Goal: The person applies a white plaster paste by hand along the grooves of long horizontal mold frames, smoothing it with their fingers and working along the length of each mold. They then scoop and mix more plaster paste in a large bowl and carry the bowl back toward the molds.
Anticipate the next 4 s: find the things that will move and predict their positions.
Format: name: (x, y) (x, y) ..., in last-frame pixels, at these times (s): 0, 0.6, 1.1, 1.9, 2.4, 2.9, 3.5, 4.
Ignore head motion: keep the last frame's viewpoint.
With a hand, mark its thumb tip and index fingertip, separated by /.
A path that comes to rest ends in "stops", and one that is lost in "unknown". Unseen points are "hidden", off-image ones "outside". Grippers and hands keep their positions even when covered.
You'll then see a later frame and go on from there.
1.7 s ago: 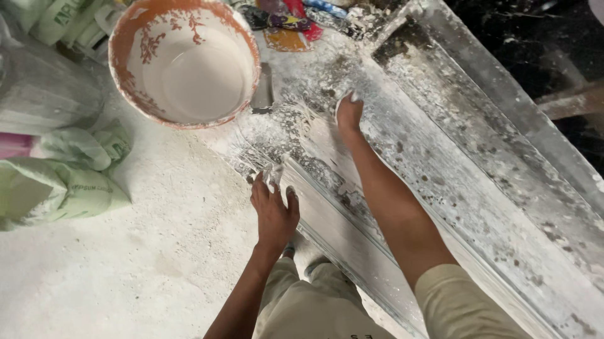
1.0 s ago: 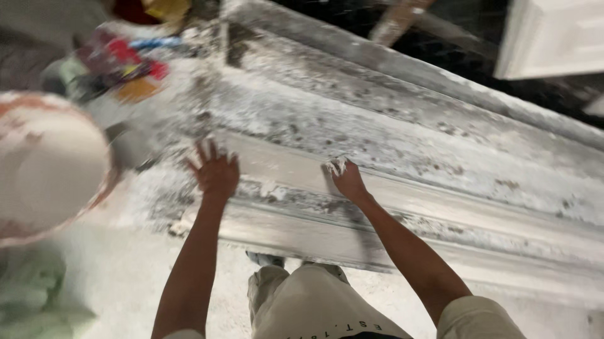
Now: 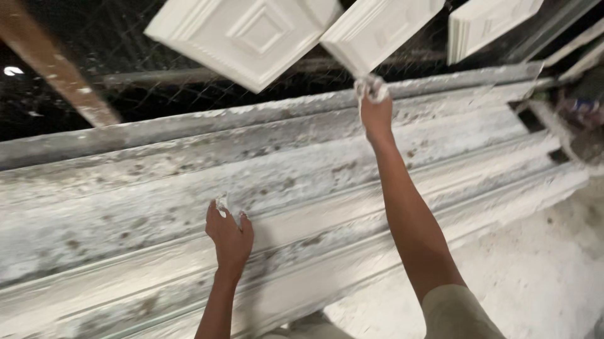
thin bent wire loop: hidden hidden outside (314, 59) (206, 287) outside outside outside
thin bent wire loop: hidden hidden hidden hidden (215, 273) (85, 327) outside hidden
left hand: (244, 217)/(226, 206) (316, 215)/(299, 203) (331, 213)/(314, 202) (295, 230)/(278, 218) (199, 301)/(200, 293) outside outside outside
right hand: (364, 84)/(365, 85) outside outside (316, 63)/(314, 52) (220, 283)/(211, 280) (81, 317)/(75, 324) outside outside

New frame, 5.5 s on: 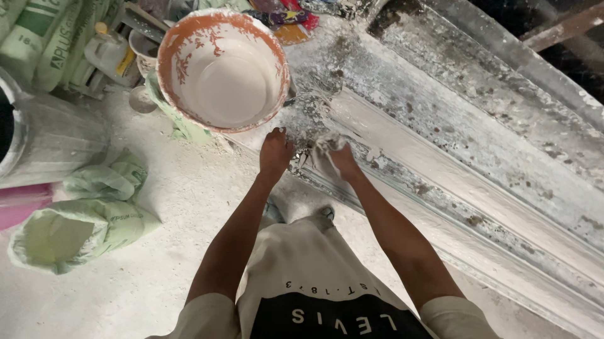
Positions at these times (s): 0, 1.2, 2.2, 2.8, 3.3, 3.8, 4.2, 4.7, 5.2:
thin bent wire loop: (300, 149) (312, 161) hidden hidden hidden hidden hidden hidden hidden
left hand: (290, 140)/(286, 129) (301, 178)/(301, 173) (342, 197)/(329, 196) (311, 184)/(306, 177) (345, 194)/(343, 181) (314, 184)/(304, 183) (315, 185)/(307, 182) (327, 97)/(327, 94) (320, 112)/(319, 113)
right hand: (321, 143)/(320, 134) (321, 164)/(327, 160) (357, 193)/(357, 184) (341, 197)/(354, 174) (354, 173)/(360, 154) (336, 116)/(341, 104) (319, 95)/(326, 90) (338, 117)/(342, 110) (321, 129)/(329, 115)

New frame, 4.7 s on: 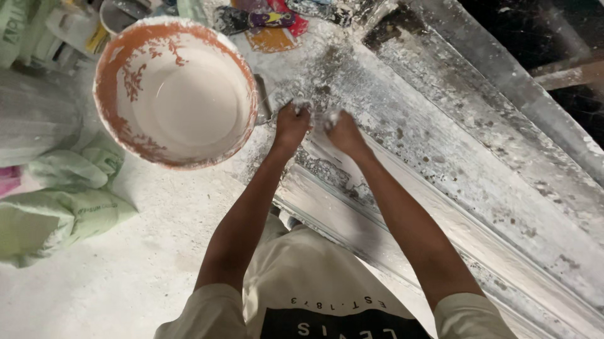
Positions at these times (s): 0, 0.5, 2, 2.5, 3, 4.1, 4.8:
thin bent wire loop: (315, 117) (308, 121) (322, 129) (321, 129) (328, 134) hidden hidden
left hand: (309, 106)/(311, 102) (300, 122)/(300, 121) (305, 115)/(301, 117) (303, 121)/(299, 120) (303, 153)/(303, 151) (365, 175)/(353, 168) (319, 148)/(310, 141)
right hand: (321, 128)/(327, 119) (303, 137)/(314, 121) (362, 112)/(348, 109) (334, 133)/(341, 137) (350, 137)/(361, 130) (390, 182)/(395, 172) (349, 164)/(368, 147)

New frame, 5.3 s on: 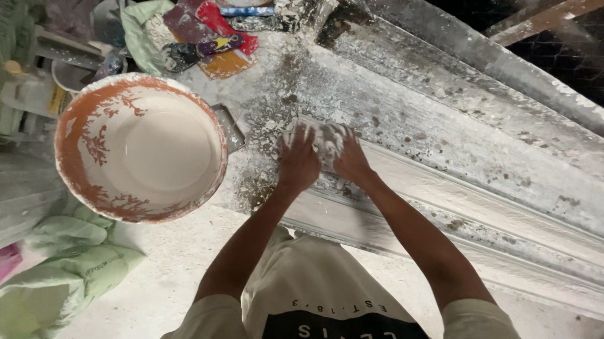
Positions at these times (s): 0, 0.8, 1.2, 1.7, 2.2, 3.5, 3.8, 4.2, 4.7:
left hand: (318, 157)/(307, 157) (323, 165)/(316, 159) (309, 160)/(300, 154) (308, 162)/(298, 152) (306, 162)/(297, 153) (351, 166)/(332, 164) (363, 196)/(355, 181) (327, 245)/(309, 224) (306, 207)/(294, 192)
right hand: (330, 146)/(328, 128) (314, 137)/(305, 109) (295, 104)/(292, 102) (318, 123)/(318, 104) (355, 168)/(348, 149) (429, 204)/(431, 178) (382, 183)/(374, 158) (265, 125)/(253, 102) (311, 74)/(301, 80)

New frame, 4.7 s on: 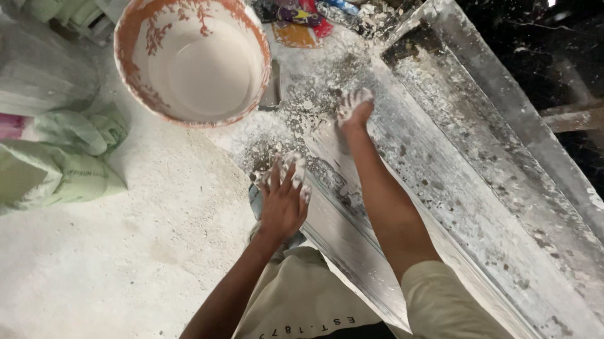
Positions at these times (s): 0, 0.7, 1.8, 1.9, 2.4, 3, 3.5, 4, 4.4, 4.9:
orange plastic mixing bowl: (192, 57) (192, 57) (192, 57) (192, 57) (192, 57) (192, 57) (205, 60) (203, 59) (196, 55) (198, 55)
left hand: (303, 195)/(299, 177) (338, 157)/(330, 152) (219, 92)/(218, 68) (234, 95)/(243, 60) (110, 5)/outside (135, 53)/(141, 53) (179, 57)/(180, 52) (178, 57)/(179, 55) (175, 54)/(174, 49) (174, 53)/(175, 52)
right hand: (364, 83)/(353, 84) (416, 164)/(407, 163) (329, 102)/(331, 91) (317, 94)/(318, 81) (249, 56)/(250, 30) (220, 86)/(241, 83) (245, 100)/(252, 100) (241, 95)/(249, 98) (248, 110)/(256, 112) (254, 105)/(260, 108)

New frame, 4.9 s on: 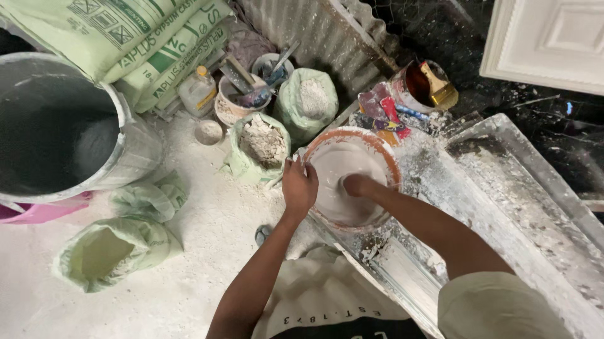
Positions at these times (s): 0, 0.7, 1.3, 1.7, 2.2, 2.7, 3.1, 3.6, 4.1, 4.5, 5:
left hand: (308, 165)/(305, 162) (307, 164)/(304, 159) (309, 167)/(306, 162) (311, 165)/(309, 160) (310, 167)/(307, 164) (309, 167)/(305, 162) (310, 168)/(305, 161) (308, 171)/(305, 163) (307, 171)/(306, 163) (303, 172)/(303, 164) (295, 169)/(288, 164)
right hand: (341, 188)/(345, 190) (324, 177)/(327, 179) (350, 167)/(357, 170) (326, 189)/(331, 192) (324, 187)/(325, 188) (318, 193)/(322, 194) (323, 174)/(328, 176) (335, 169)/(334, 171) (322, 203)/(319, 203) (337, 157)/(335, 155) (400, 173)/(401, 169)

